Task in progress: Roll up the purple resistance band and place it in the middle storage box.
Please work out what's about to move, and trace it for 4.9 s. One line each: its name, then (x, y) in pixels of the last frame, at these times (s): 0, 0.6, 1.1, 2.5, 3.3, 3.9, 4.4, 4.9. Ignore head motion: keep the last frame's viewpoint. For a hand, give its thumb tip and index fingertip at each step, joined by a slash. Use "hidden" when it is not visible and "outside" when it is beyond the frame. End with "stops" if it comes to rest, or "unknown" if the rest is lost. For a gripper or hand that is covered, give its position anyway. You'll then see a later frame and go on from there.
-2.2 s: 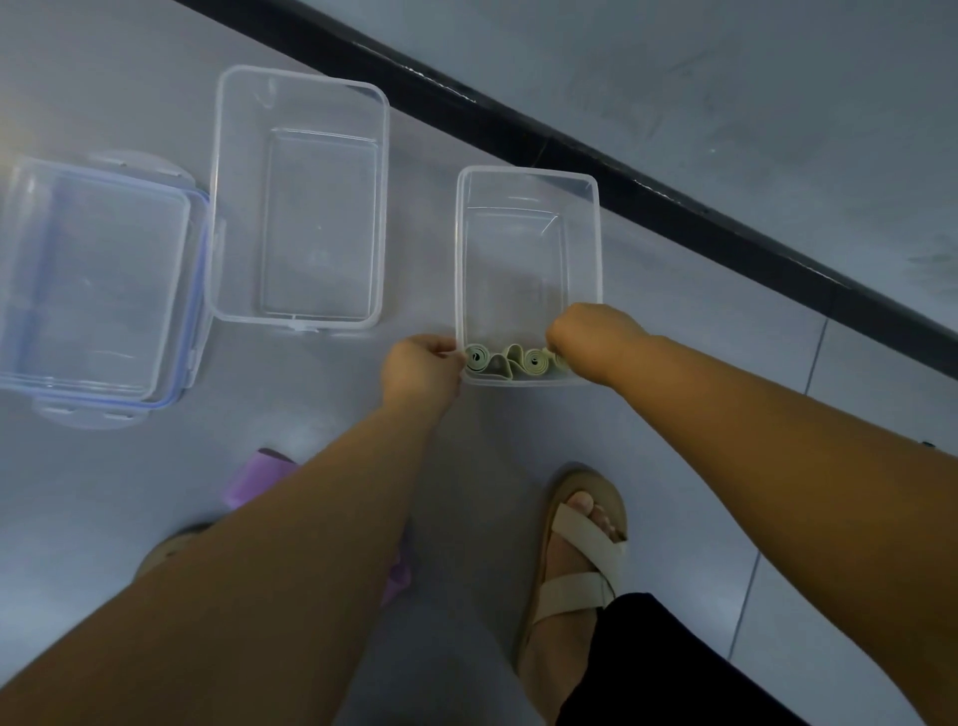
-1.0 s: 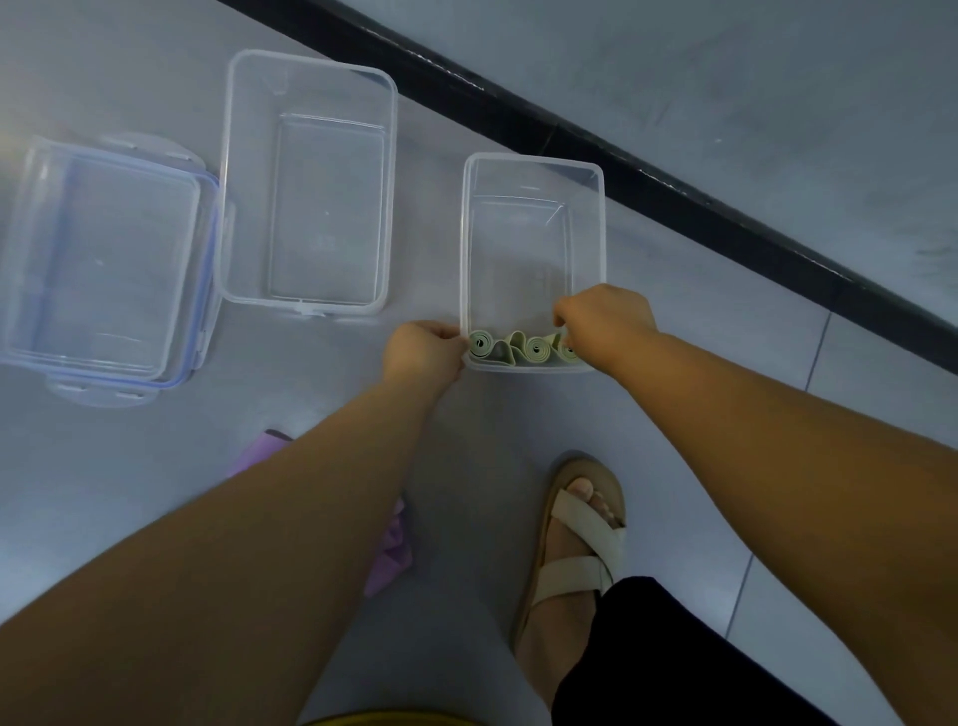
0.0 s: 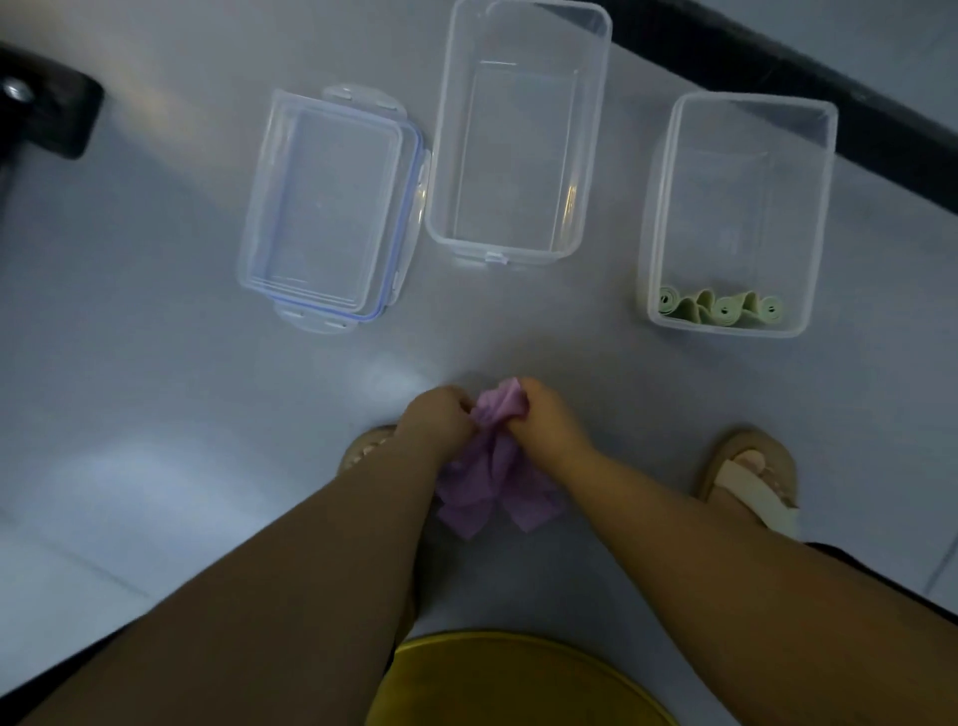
purple 10 lb resistance band: (476, 449) (429, 368) hidden hidden hidden hidden hidden hidden
bunch of purple resistance bands: (515, 467) (584, 396) (587, 453) stops
left hand: (479, 414)/(468, 407) (421, 296)/(434, 318) unknown
right hand: (495, 414)/(500, 408) (652, 394)/(639, 374) outside/(821, 557) unknown

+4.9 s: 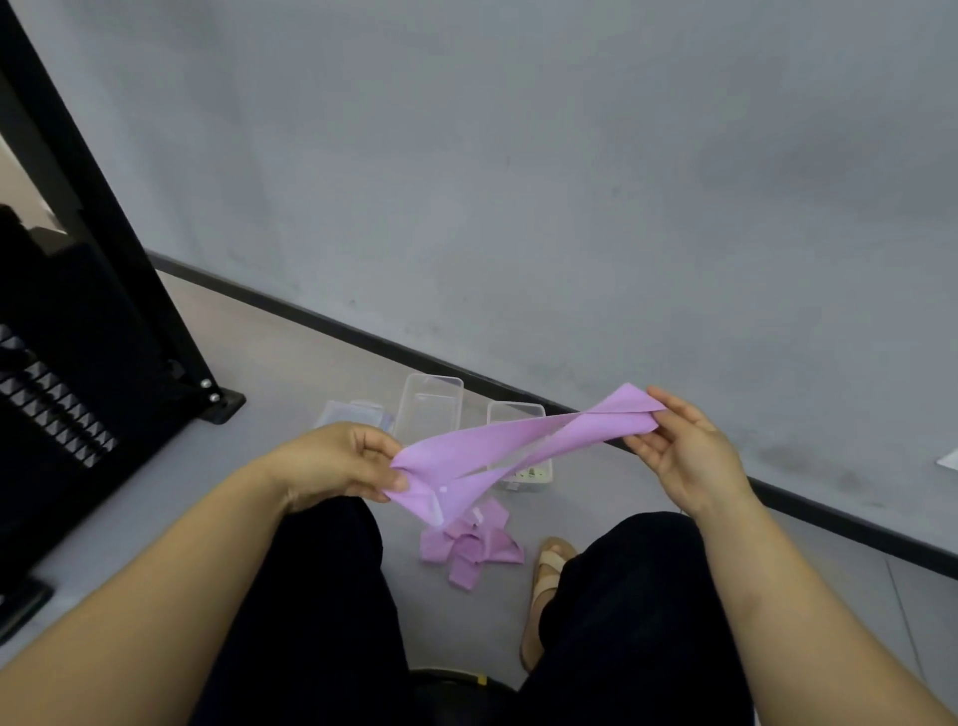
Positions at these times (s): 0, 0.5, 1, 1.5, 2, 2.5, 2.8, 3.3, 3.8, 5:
purple 10 lb resistance band: (521, 446) (517, 423) (517, 439) (546, 450) (496, 452) (507, 483) (496, 471) (494, 471) (489, 385) (483, 371)
left hand: (417, 504)/(414, 475) (387, 423)/(406, 406) (404, 466)/(389, 429) (533, 390)/(532, 386) (526, 368)/(530, 375) (519, 378)/(520, 359) (516, 373)/(513, 379) (478, 376)/(497, 366) (491, 367)/(495, 363) (484, 351)/(488, 346)
right hand: (649, 406)/(648, 390) (643, 415)/(635, 391) (615, 383)/(615, 371) (546, 389)/(538, 387) (518, 355)/(510, 375) (528, 380)/(531, 394) (529, 376)/(535, 383) (512, 379)/(502, 370) (504, 366)/(494, 361) (492, 347)/(490, 344)

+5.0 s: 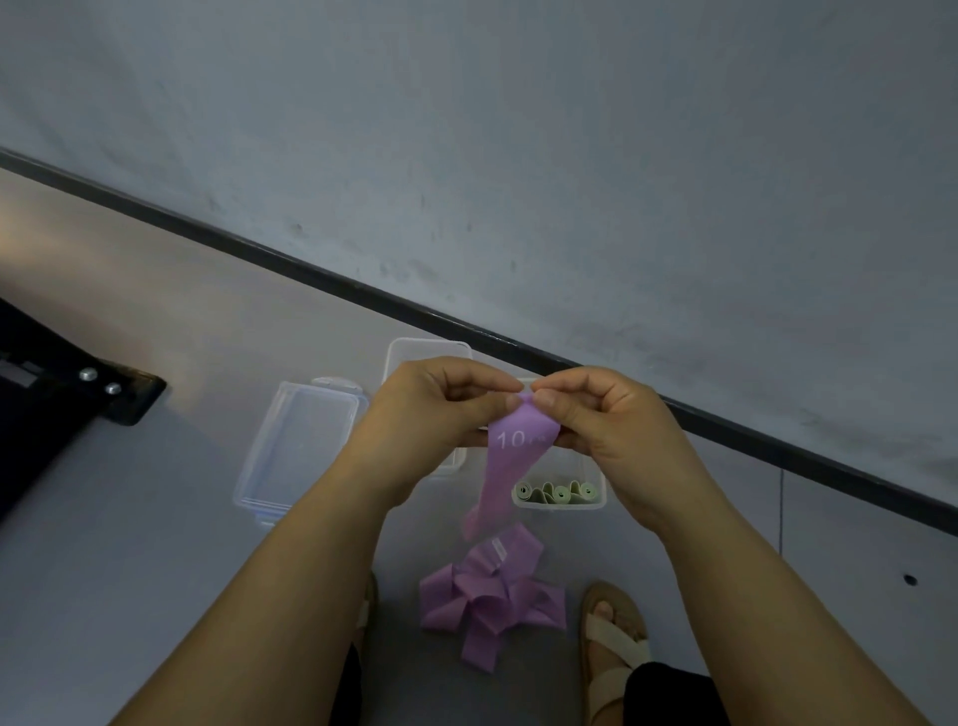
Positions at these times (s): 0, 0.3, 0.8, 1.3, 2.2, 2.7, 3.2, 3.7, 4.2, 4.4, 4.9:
purple 10 lb resistance band: (512, 454) (517, 453) (522, 443) (521, 433) (515, 433) (534, 441) (516, 429) (528, 433) (516, 432) (524, 430) (493, 486)
left hand: (512, 403)/(520, 390) (514, 405)/(524, 390) (525, 398)/(533, 388) (524, 392)/(533, 381) (529, 391)/(537, 379) (539, 388)/(541, 379) (532, 389)/(537, 377) (535, 386)/(537, 377) (531, 391)/(535, 376) (534, 391)/(534, 372) (530, 465)/(534, 464)
right hand: (531, 395)/(527, 390) (531, 401)/(529, 390) (534, 401)/(534, 388) (542, 386)/(536, 383) (544, 382)/(534, 376) (542, 391)/(541, 377) (539, 388)/(533, 384) (542, 394)/(544, 375) (541, 389)/(535, 386) (544, 389)/(543, 378) (521, 513)/(491, 412)

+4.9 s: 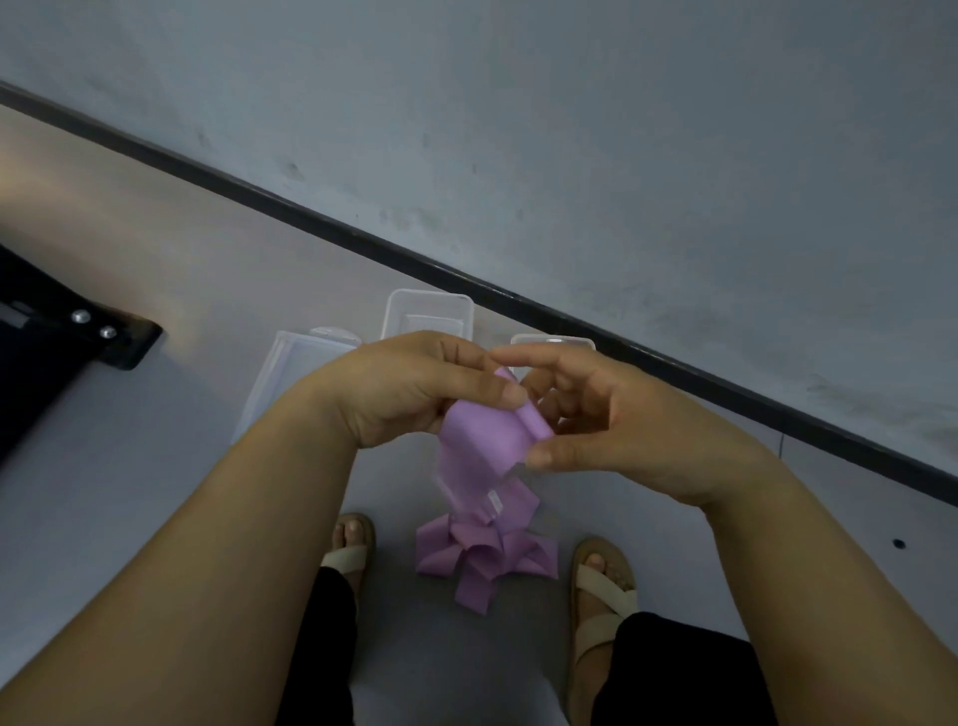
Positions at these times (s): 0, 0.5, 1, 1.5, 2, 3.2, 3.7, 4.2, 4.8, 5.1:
purple 10 lb resistance band: (488, 434) (505, 442) (500, 446) (518, 347) (538, 365) (529, 364) (538, 361) (530, 362) stops
left hand: (528, 414)/(532, 414) (537, 444)/(540, 437) (540, 423)/(547, 427) (527, 313)/(544, 310) (535, 317)/(547, 307) (534, 332)/(540, 312) (532, 338)/(534, 308) (531, 330)/(539, 314) (533, 329)/(540, 319) (528, 336)/(538, 317)
right hand: (516, 462)/(488, 357) (532, 495)/(503, 401) (534, 486)/(500, 387) (555, 312)/(544, 312) (559, 319)/(566, 300) (549, 330)/(554, 304) (553, 324)/(554, 309) (552, 325)/(553, 303) (552, 328)/(555, 309) (546, 334)/(552, 308)

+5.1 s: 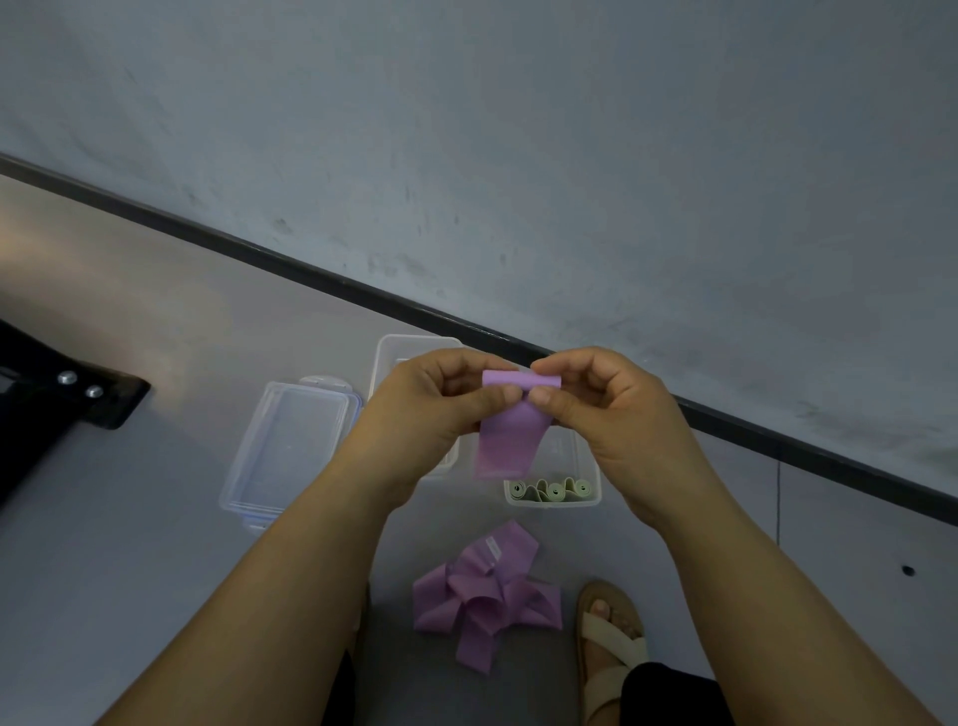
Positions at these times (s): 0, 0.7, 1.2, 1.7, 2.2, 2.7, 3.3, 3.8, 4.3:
purple 10 lb resistance band: (515, 418) (517, 422) (509, 419) (500, 467) (483, 497) (494, 476) (521, 431) stops
left hand: (513, 390)/(521, 371) (518, 387)/(523, 370) (520, 391)/(517, 364) (526, 462)/(531, 449) (511, 484)/(519, 488) (525, 453)/(528, 446) (510, 404)/(525, 373) (509, 404)/(518, 379) (515, 395)/(524, 386)
right hand: (530, 388)/(533, 363) (533, 387)/(536, 365) (529, 388)/(531, 375) (507, 510)/(485, 401) (502, 549)/(476, 445) (503, 526)/(485, 406) (537, 393)/(534, 377) (539, 386)/(522, 388) (534, 398)/(530, 378)

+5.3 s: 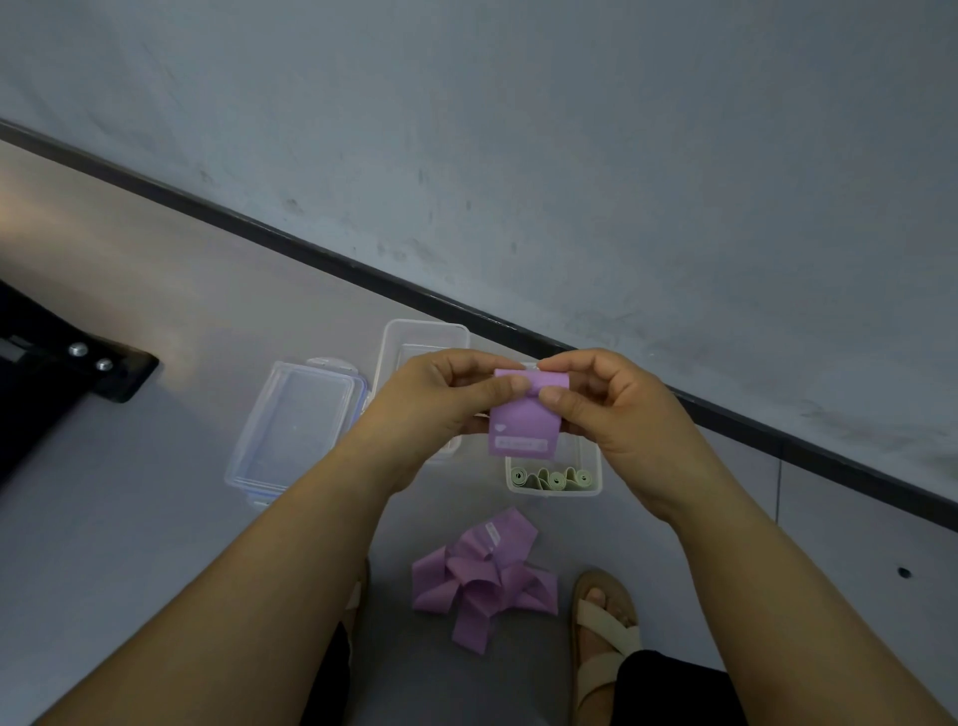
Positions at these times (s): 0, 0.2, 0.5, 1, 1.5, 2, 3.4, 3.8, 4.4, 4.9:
left hand: (525, 379)/(531, 368) (521, 383)/(527, 362) (519, 393)/(528, 364) (522, 382)/(529, 373) (515, 389)/(522, 366) (519, 389)/(519, 370) (518, 407)/(526, 390) (522, 407)/(530, 399) (513, 397)/(523, 405) (527, 415)/(523, 410)
right hand: (542, 385)/(540, 362) (541, 387)/(538, 361) (546, 372)/(530, 375) (540, 384)/(538, 366) (546, 372)/(530, 373) (533, 399)/(534, 371) (494, 454)/(502, 347) (493, 464)/(499, 370) (501, 452)/(510, 362) (494, 456)/(500, 368)

